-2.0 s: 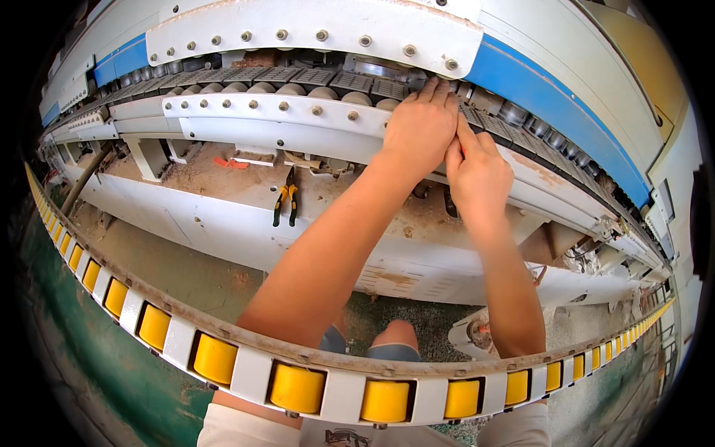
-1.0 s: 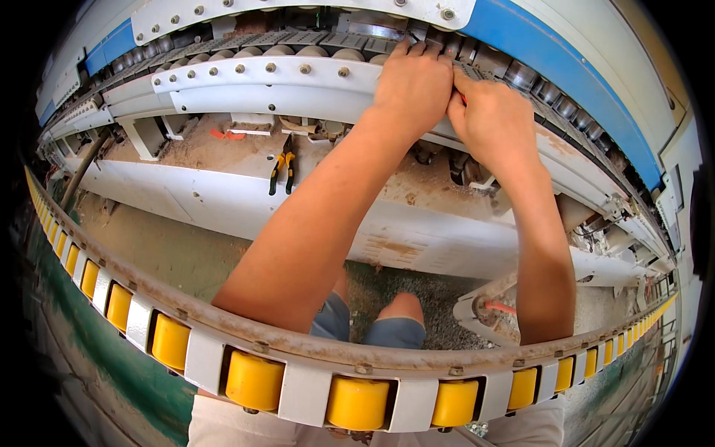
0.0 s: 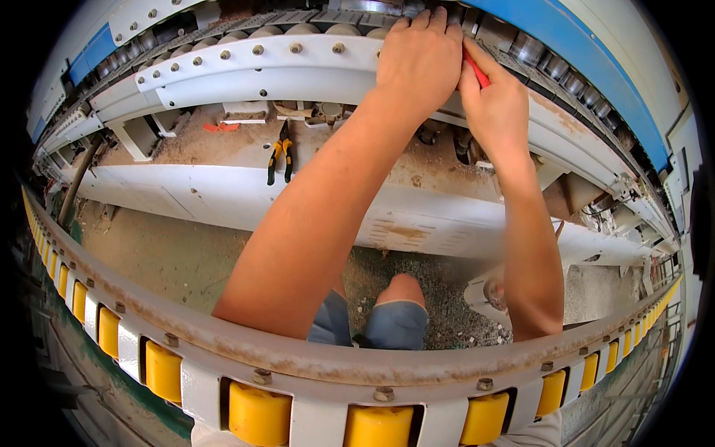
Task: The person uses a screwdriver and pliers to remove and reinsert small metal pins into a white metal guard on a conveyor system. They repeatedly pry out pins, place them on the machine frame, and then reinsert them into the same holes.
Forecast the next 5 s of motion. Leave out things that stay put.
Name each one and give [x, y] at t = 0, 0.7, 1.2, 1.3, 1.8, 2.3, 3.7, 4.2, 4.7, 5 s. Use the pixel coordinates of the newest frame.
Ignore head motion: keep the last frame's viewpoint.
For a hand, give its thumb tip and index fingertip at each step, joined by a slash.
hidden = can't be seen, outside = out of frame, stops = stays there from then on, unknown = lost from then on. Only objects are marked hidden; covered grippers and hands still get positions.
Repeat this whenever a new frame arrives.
red-handled screwdriver: [475, 69] [485, 52] [483, 71] [482, 69] [477, 58] [478, 74] [468, 258] [364, 208] [328, 154] [332, 164]
yellow and green needle-nose pliers: [281, 151] [281, 151] [281, 151] [281, 151] [281, 151] [281, 151] [281, 151] [281, 151] [281, 151] [291, 174]
left hand: [459, 42]/[454, 19] [459, 50]/[456, 32] [463, 41]/[459, 21] [461, 38]/[455, 21] [455, 48]/[451, 30] [453, 61]/[460, 39] [428, 161]/[435, 172] [283, 227]/[277, 242] [278, 167]/[290, 183] [293, 209]/[305, 214]
right hand: [465, 63]/[464, 41] [482, 56]/[473, 38] [472, 60]/[467, 40] [469, 53]/[464, 36] [471, 55]/[467, 50] [473, 72]/[472, 51] [469, 282]/[481, 255] [377, 221]/[380, 201] [317, 182]/[324, 160] [295, 213]/[306, 180]

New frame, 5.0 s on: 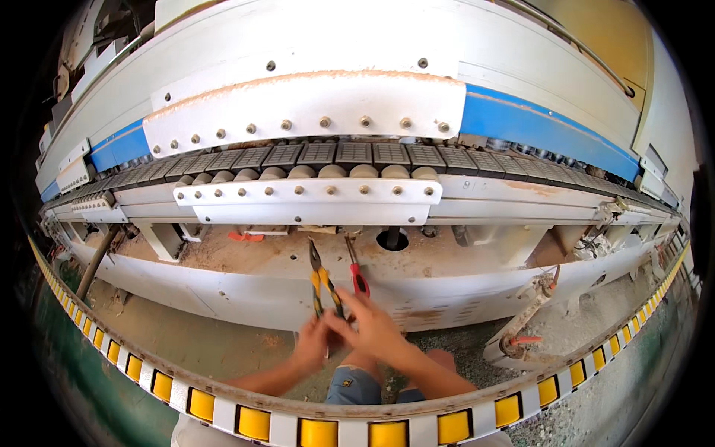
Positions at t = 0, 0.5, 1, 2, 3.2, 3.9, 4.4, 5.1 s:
yellow and green needle-nose pliers: [323, 285] [456, 186] [453, 155] [446, 152] [458, 166] [474, 266] [460, 278] [409, 316]
left hand: [326, 312]/[336, 315] [466, 230]/[474, 258] [461, 171]/[473, 187] [470, 149]/[479, 178] [467, 167]/[488, 201] [474, 276]/[471, 270] [442, 249]/[442, 237] [322, 261]/[327, 271]
right hand: [334, 317]/[338, 289] [487, 207]/[486, 187] [466, 141]/[475, 142] [475, 148]/[473, 159] [474, 197]/[489, 170] [497, 279]/[486, 266] [480, 299]/[481, 278] [437, 330]/[433, 311]

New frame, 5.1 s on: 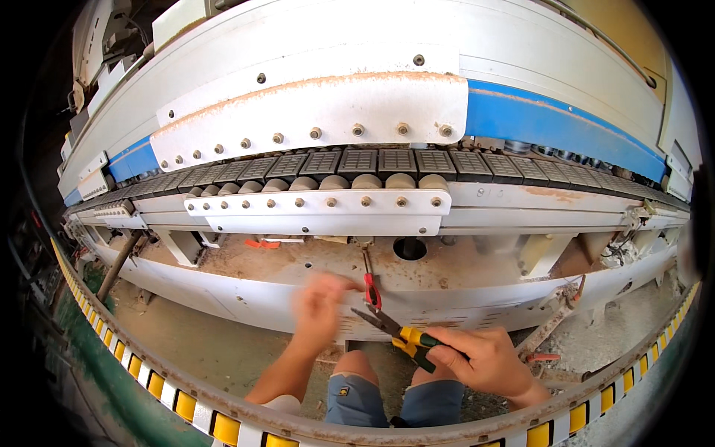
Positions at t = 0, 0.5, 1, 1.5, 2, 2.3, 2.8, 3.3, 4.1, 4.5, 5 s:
yellow and green needle-nose pliers: [406, 337] [465, 299] [460, 191] [461, 157] [459, 156] [455, 155] [458, 151] [457, 154] [506, 260] [488, 294] [449, 308]
left hand: [327, 272]/[333, 283] [276, 371]/[270, 374] [425, 244]/[448, 246] [457, 163]/[487, 184] [460, 165]/[491, 188] [457, 160]/[495, 177] [461, 156]/[500, 166] [459, 163]/[493, 163] [513, 301]/[502, 326] [453, 271]/[453, 235] [345, 234]/[353, 242]
right hand: [440, 350]/[438, 331] [508, 302]/[498, 291] [506, 189]/[491, 197] [488, 167]/[486, 157] [487, 155]/[482, 146] [483, 156]/[485, 148] [485, 154]/[493, 148] [483, 170]/[486, 159] [552, 282]/[553, 268] [509, 310]/[509, 290] [468, 324]/[473, 306]

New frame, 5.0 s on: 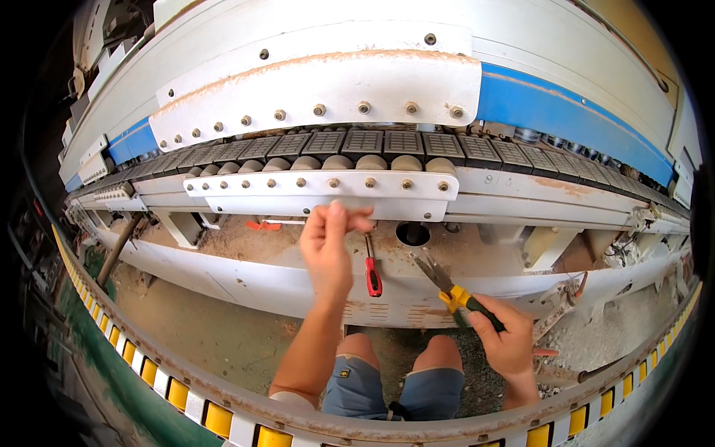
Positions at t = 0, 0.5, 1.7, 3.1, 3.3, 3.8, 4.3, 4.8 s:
red-handled screwdriver: [372, 268] [372, 268] [510, 157] [511, 166] [510, 170] [512, 166] [510, 151] [506, 133]
yellow and green needle-nose pliers: [455, 297] [345, 309] [370, 242] [349, 256] stops
left hand: [352, 216]/[360, 225] [344, 314]/[352, 315] [369, 240]/[363, 238] [491, 171]/[486, 153] [489, 171]/[487, 153] [483, 166]/[484, 148] [473, 172]/[471, 152] [482, 154]/[476, 148]
right hand: [473, 315]/[479, 297] [373, 317]/[375, 304] [517, 170]/[520, 153] [508, 171]/[512, 161] [507, 182]/[509, 161] [501, 168]/[502, 159] [486, 182]/[485, 173] [498, 146]/[500, 146]

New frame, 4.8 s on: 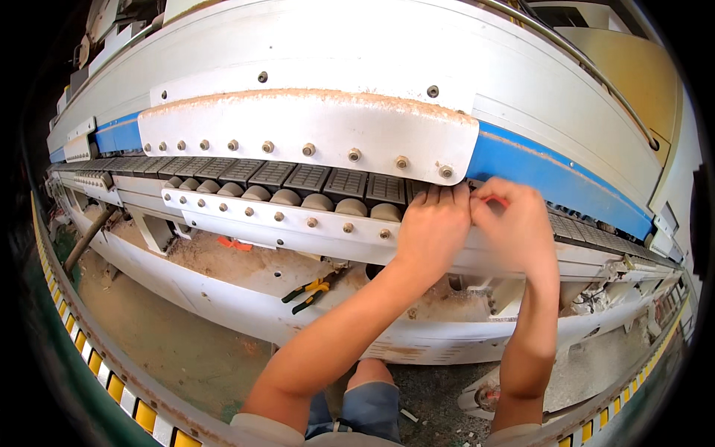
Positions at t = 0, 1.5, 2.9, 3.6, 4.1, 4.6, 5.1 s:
red-handled screwdriver: [489, 200] [478, 291] [306, 285] [294, 288] stops
yellow and green needle-nose pliers: [313, 288] [313, 288] [486, 282] [465, 196] [456, 197] [439, 195] [443, 193]
left hand: [458, 206]/[454, 199] [432, 313]/[427, 295] [333, 294]/[328, 287] [466, 195]/[477, 235] [470, 208]/[488, 235] [465, 184]/[487, 213] [472, 184]/[488, 217]
right hand: [477, 203]/[478, 201] [488, 314]/[487, 302] [527, 299]/[518, 292] [498, 199]/[491, 198] [497, 200]/[490, 198] [486, 198]/[481, 199] [487, 201]/[479, 194]

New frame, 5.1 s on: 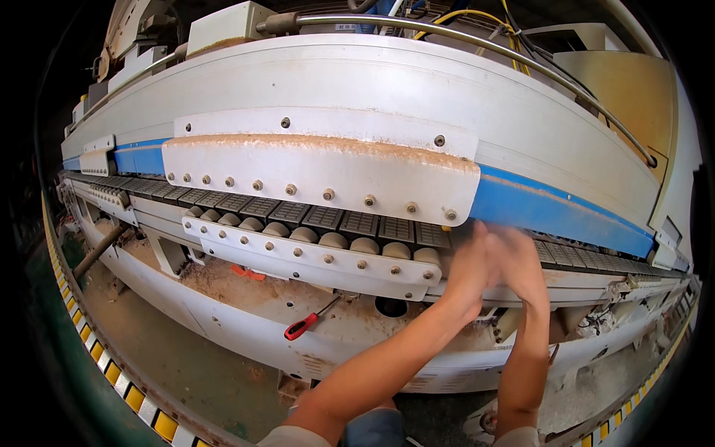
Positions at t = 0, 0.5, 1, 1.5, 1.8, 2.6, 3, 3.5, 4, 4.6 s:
yellow and green needle-nose pliers: [450, 230] [453, 233] [459, 237] [488, 250] [469, 316] [444, 344] [432, 349] [387, 417] [411, 391] [400, 373]
left hand: [477, 221]/[492, 251] [473, 234]/[489, 259] [476, 242]/[492, 264] [503, 271]/[511, 289] [479, 349]/[478, 344] [410, 324]/[409, 309] [379, 326]/[376, 326] [338, 387]/[335, 385] [261, 383]/[255, 390] [268, 395]/[265, 386]
right hand: [490, 236]/[484, 230] [485, 247]/[485, 238] [487, 259]/[491, 248] [505, 290]/[513, 281] [489, 357]/[495, 327] [459, 367]/[461, 350] [437, 375]/[448, 357] [396, 424]/[392, 413] [421, 403]/[417, 390] [427, 369]/[420, 364]

